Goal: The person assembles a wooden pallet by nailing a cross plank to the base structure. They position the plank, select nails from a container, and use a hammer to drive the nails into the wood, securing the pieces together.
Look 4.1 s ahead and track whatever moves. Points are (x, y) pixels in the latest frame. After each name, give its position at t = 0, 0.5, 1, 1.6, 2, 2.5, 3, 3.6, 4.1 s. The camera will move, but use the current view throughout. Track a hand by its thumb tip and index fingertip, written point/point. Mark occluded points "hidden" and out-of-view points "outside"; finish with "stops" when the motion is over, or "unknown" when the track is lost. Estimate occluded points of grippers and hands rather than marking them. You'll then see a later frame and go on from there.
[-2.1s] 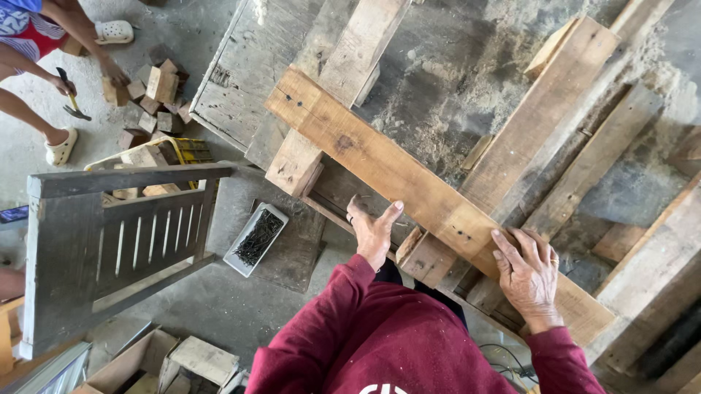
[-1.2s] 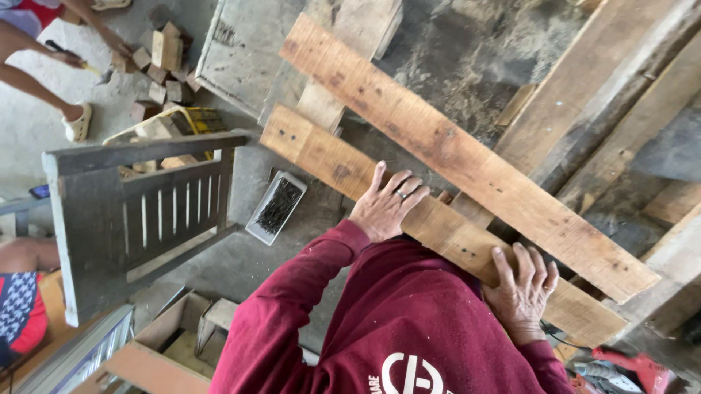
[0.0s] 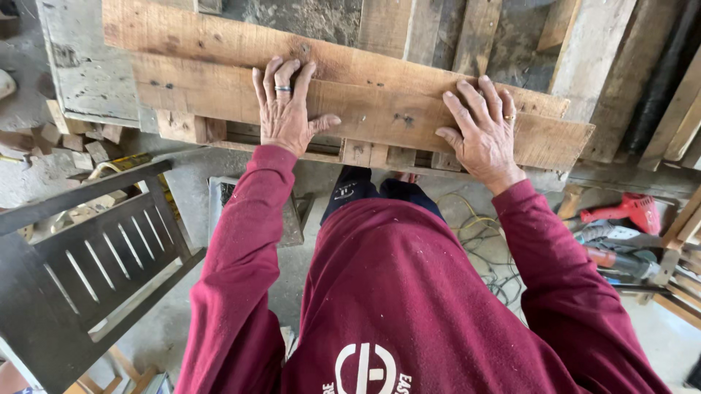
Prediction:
brown wooden plank with dark nail marks: (361, 112) (376, 115) (373, 150) (376, 149) (396, 154) (419, 152) (416, 151) (467, 142) (467, 142)
light orange wooden plank: (340, 63) (366, 65) (365, 76) (365, 76) (365, 76) (365, 76) (365, 76) (374, 67) outside
left hand: (344, 122)/(310, 61) (329, 150)/(327, 79) (318, 167)/(330, 116) (481, 203)/(524, 159) (509, 198)/(548, 148) (520, 191)/(555, 145) (519, 189)/(540, 134) (366, 92)/(383, 19) outside
right hand: (437, 131)/(448, 94) (434, 160)/(435, 122) (436, 183)/(425, 150) (520, 189)/(534, 173) (558, 196)/(563, 182) (567, 191)/(566, 179) (576, 193)/(591, 177) (487, 112)/(505, 56) outside

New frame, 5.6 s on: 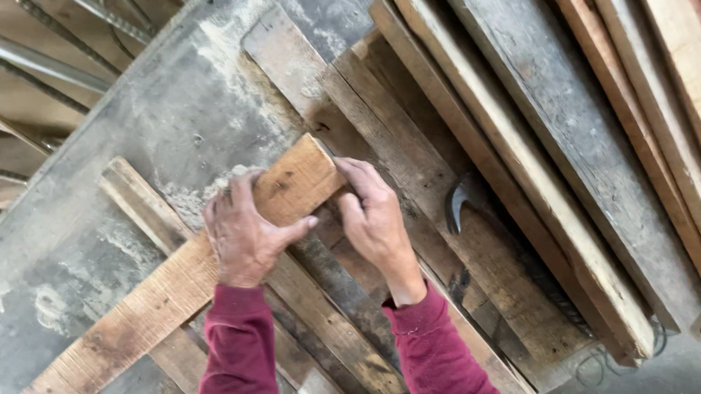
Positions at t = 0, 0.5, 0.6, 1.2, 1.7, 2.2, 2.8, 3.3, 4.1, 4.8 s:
claw hammer with black grip: (509, 246) (509, 246) (509, 246) (509, 246) (524, 283) (542, 330) (488, 319) (450, 311) stops
pale wide pallet runner board with blocks: (455, 334) (455, 334) (455, 334) (455, 334) (455, 334) (455, 334) (455, 334) (455, 334) (482, 364) (453, 349)
left hand: (315, 223)/(256, 170) (311, 221)/(257, 169) (313, 220)/(257, 169) (382, 337)/(326, 297) outside outside outside outside outside (473, 379)/(444, 391)
right hand: (351, 194)/(338, 162) (340, 196)/(333, 153) (342, 194)/(334, 155) (469, 284)/(455, 269) (539, 296)/(541, 272) outside unknown

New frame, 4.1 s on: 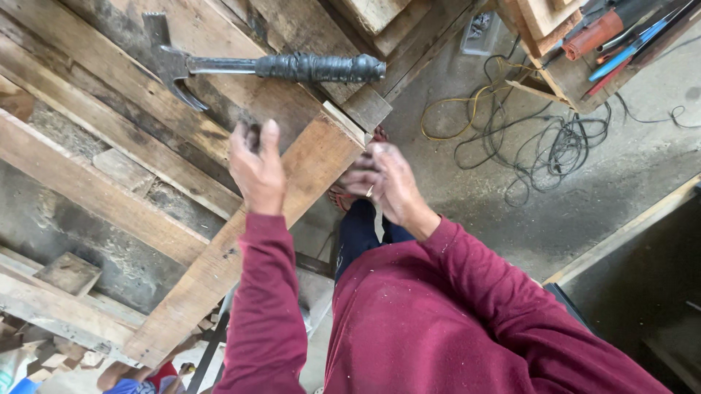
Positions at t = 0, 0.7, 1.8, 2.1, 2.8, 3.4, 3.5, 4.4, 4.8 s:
brown wooden plank with dark nail marks: (235, 250) (230, 247) (211, 264) (219, 262) (209, 282) (187, 303) (182, 308) (173, 311) hidden
pale wide pallet runner board with blocks: (219, 44) (186, 31) (188, 12) (176, 74) hidden hidden hidden hidden hidden
left hand: (278, 125)/(250, 128) (278, 112)/(260, 133) (356, 174)/(319, 111) (358, 165)/(321, 118) (182, 346)/(181, 331) (161, 351)/(166, 347) (157, 355)/(162, 352) (284, 325)/(284, 322) (300, 319)/(295, 318)
right hand: (377, 147)/(357, 146) (373, 139)/(332, 154) outside (98, 63)/(80, 38) (230, 309)/(196, 297) (206, 319)/(162, 317) (205, 318)/(161, 316) (266, 340)/(263, 340) (291, 318)/(277, 314)

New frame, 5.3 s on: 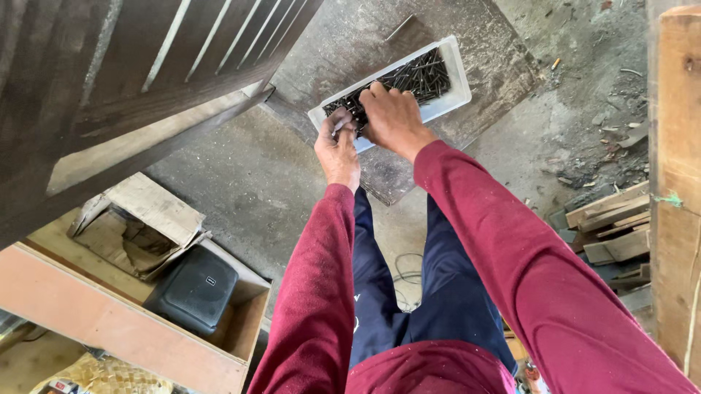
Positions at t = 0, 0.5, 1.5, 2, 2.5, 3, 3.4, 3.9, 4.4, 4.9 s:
handful of dark nails: (341, 123) (347, 118) (356, 137) (379, 120) (370, 113) (362, 118) (361, 121) (382, 106) (366, 123) (379, 126)
left hand: (348, 126)/(345, 111) (359, 106)/(355, 97) (335, 104)/(349, 120) (370, 101)/(379, 103) (345, 90)/(368, 98) (337, 100)/(359, 95) (340, 105)/(362, 102) (347, 92)/(383, 97) (341, 99)/(366, 113) (368, 100)/(382, 117)
right hand: (370, 126)/(369, 101) (389, 114)/(392, 106) (374, 119)/(380, 103) (407, 102)/(412, 97) (383, 142)/(376, 121) (393, 102)/(389, 99) (380, 108)/(383, 106) (405, 101)/(403, 102) (398, 116)/(396, 102) (393, 111)/(388, 91)

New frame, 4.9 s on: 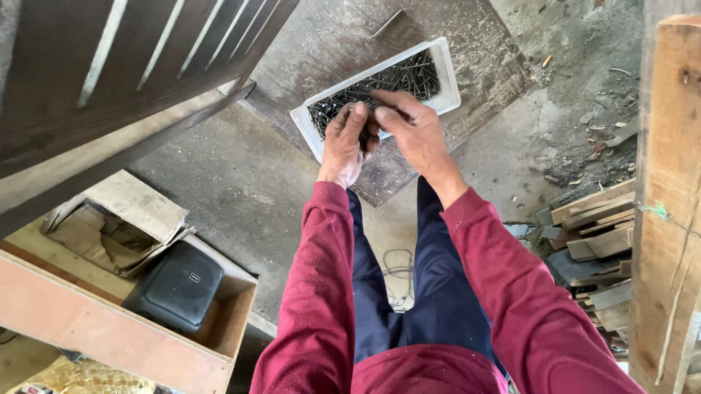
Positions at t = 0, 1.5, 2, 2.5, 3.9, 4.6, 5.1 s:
handful of dark nails: (364, 129) (343, 128) (352, 142) (356, 127) (354, 123) (361, 131) (347, 140)
left hand: (352, 102)/(367, 119) (320, 102)/(340, 116) (335, 110)/(347, 108) (328, 99)/(350, 108) (333, 92)/(350, 101) (348, 105)/(357, 115) (330, 109)/(342, 112)
right hand: (378, 115)/(373, 93) (393, 103)/(391, 95) (389, 103)/(392, 97) (375, 123)/(376, 112) (368, 139)/(371, 132) (391, 133)/(388, 125) (360, 96)/(363, 89)

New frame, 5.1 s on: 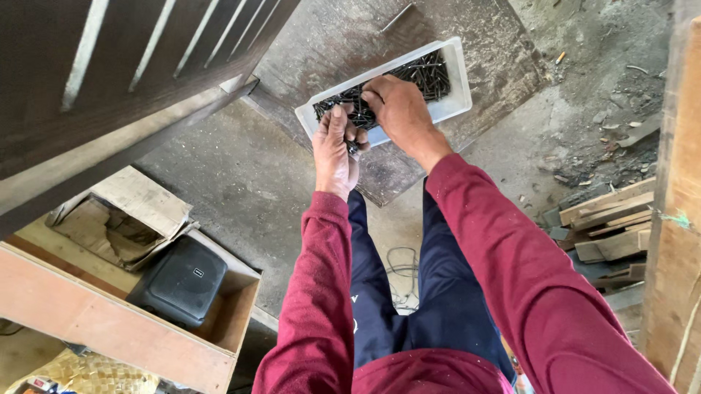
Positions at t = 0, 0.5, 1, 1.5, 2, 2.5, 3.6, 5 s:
handful of dark nails: (353, 142) (356, 139) (347, 146) (452, 219) outside outside outside outside
left hand: (336, 111)/(348, 114) (342, 112)/(349, 111) (332, 119)/(346, 118) (476, 192)/(484, 186) outside outside outside outside
right hand: (367, 97)/(371, 90) (371, 118)/(369, 108) (373, 108)/(378, 106) (538, 231)/(530, 225) outside outside outside outside

